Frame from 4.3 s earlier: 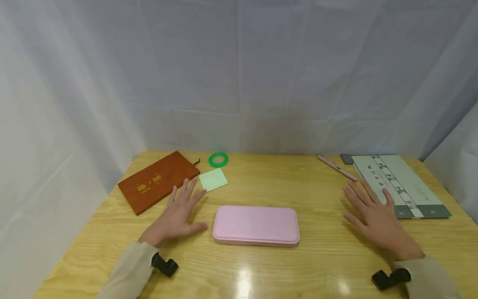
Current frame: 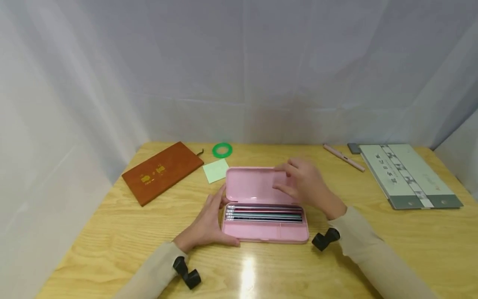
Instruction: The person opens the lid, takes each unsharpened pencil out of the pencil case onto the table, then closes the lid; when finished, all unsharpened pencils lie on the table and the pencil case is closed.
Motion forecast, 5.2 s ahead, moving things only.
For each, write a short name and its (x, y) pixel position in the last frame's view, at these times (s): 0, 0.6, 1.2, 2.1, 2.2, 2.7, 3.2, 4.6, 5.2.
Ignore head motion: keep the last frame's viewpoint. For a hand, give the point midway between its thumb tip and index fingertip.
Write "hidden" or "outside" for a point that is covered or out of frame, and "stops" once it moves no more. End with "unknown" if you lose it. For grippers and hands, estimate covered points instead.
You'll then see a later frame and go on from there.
dark red pencil: hidden (264, 213) (264, 213) (344, 221) (345, 219) (351, 219) stops
dark purple pencil: hidden hidden hidden hidden hidden hidden (264, 208) (349, 228) (347, 220)
right hand: (266, 179) (271, 215) (272, 213) (349, 220) (342, 218) (292, 210) (272, 209) (350, 222) (340, 215)

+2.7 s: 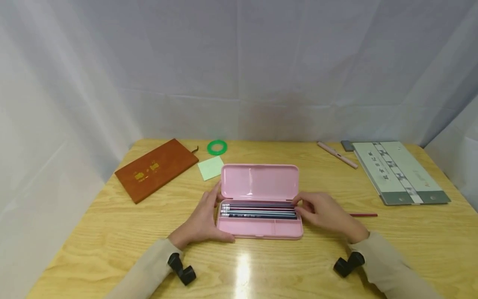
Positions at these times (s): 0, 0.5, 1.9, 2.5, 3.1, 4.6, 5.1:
dark purple pencil: hidden (259, 205) (345, 225) (342, 217) (347, 217) stops
red pencil: hidden hidden hidden hidden (261, 206) (302, 211) (344, 225)
right hand: (287, 207) (267, 206) (343, 218) (333, 211) (282, 206) (309, 210) (348, 222)

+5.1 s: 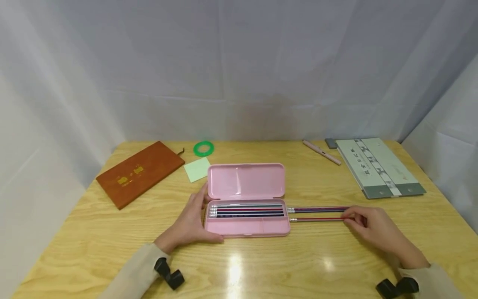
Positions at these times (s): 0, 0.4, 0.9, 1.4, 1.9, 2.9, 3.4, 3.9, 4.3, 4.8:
red pencil: (327, 219) (327, 218) (324, 214) (319, 213) stops
teal pencil: hidden hidden hidden hidden (243, 205) (291, 206) (326, 222) (323, 218) stops
right hand: (333, 217) (321, 211) (317, 210) (280, 203) (256, 205) (301, 205) (335, 222) (315, 211) (314, 210) (280, 204)

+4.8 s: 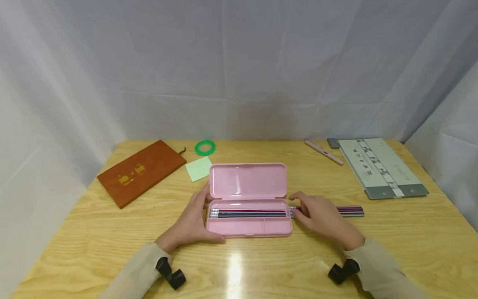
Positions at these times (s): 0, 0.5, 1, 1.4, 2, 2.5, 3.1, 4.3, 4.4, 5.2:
red pencil: (248, 210) (248, 209) (248, 208) (260, 203) (334, 221) (329, 219) (336, 222) stops
dark navy pencil: hidden hidden (248, 211) (248, 211) (248, 211) (248, 211) (248, 211) (332, 219) (335, 225) (330, 223)
right hand: (282, 204) (250, 207) (247, 206) (262, 203) (327, 221) (317, 215) (268, 205) (330, 219) (337, 223) (298, 212)

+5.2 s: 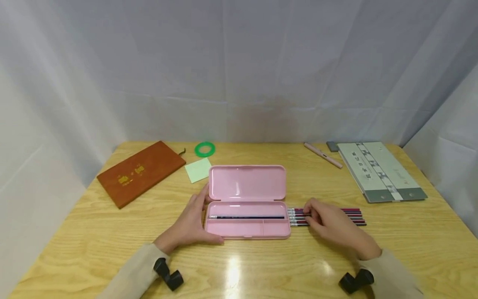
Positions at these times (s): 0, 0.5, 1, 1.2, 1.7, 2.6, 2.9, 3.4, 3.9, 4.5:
dark blue pencil: (246, 217) (246, 216) (244, 211) (250, 207) (320, 222) (328, 226) stops
blue pencil: hidden hidden hidden hidden hidden hidden hidden (247, 218) (248, 218) (301, 221)
right hand: (297, 214) (257, 210) (241, 209) (249, 206) (312, 223) (294, 220) (270, 214) (254, 218) (256, 216) (308, 222)

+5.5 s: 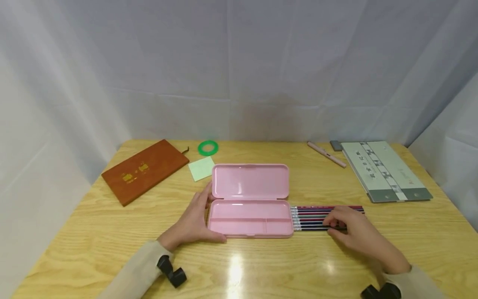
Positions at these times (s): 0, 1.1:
blue pencil: (330, 229) (360, 229)
right hand: (316, 226) (278, 207)

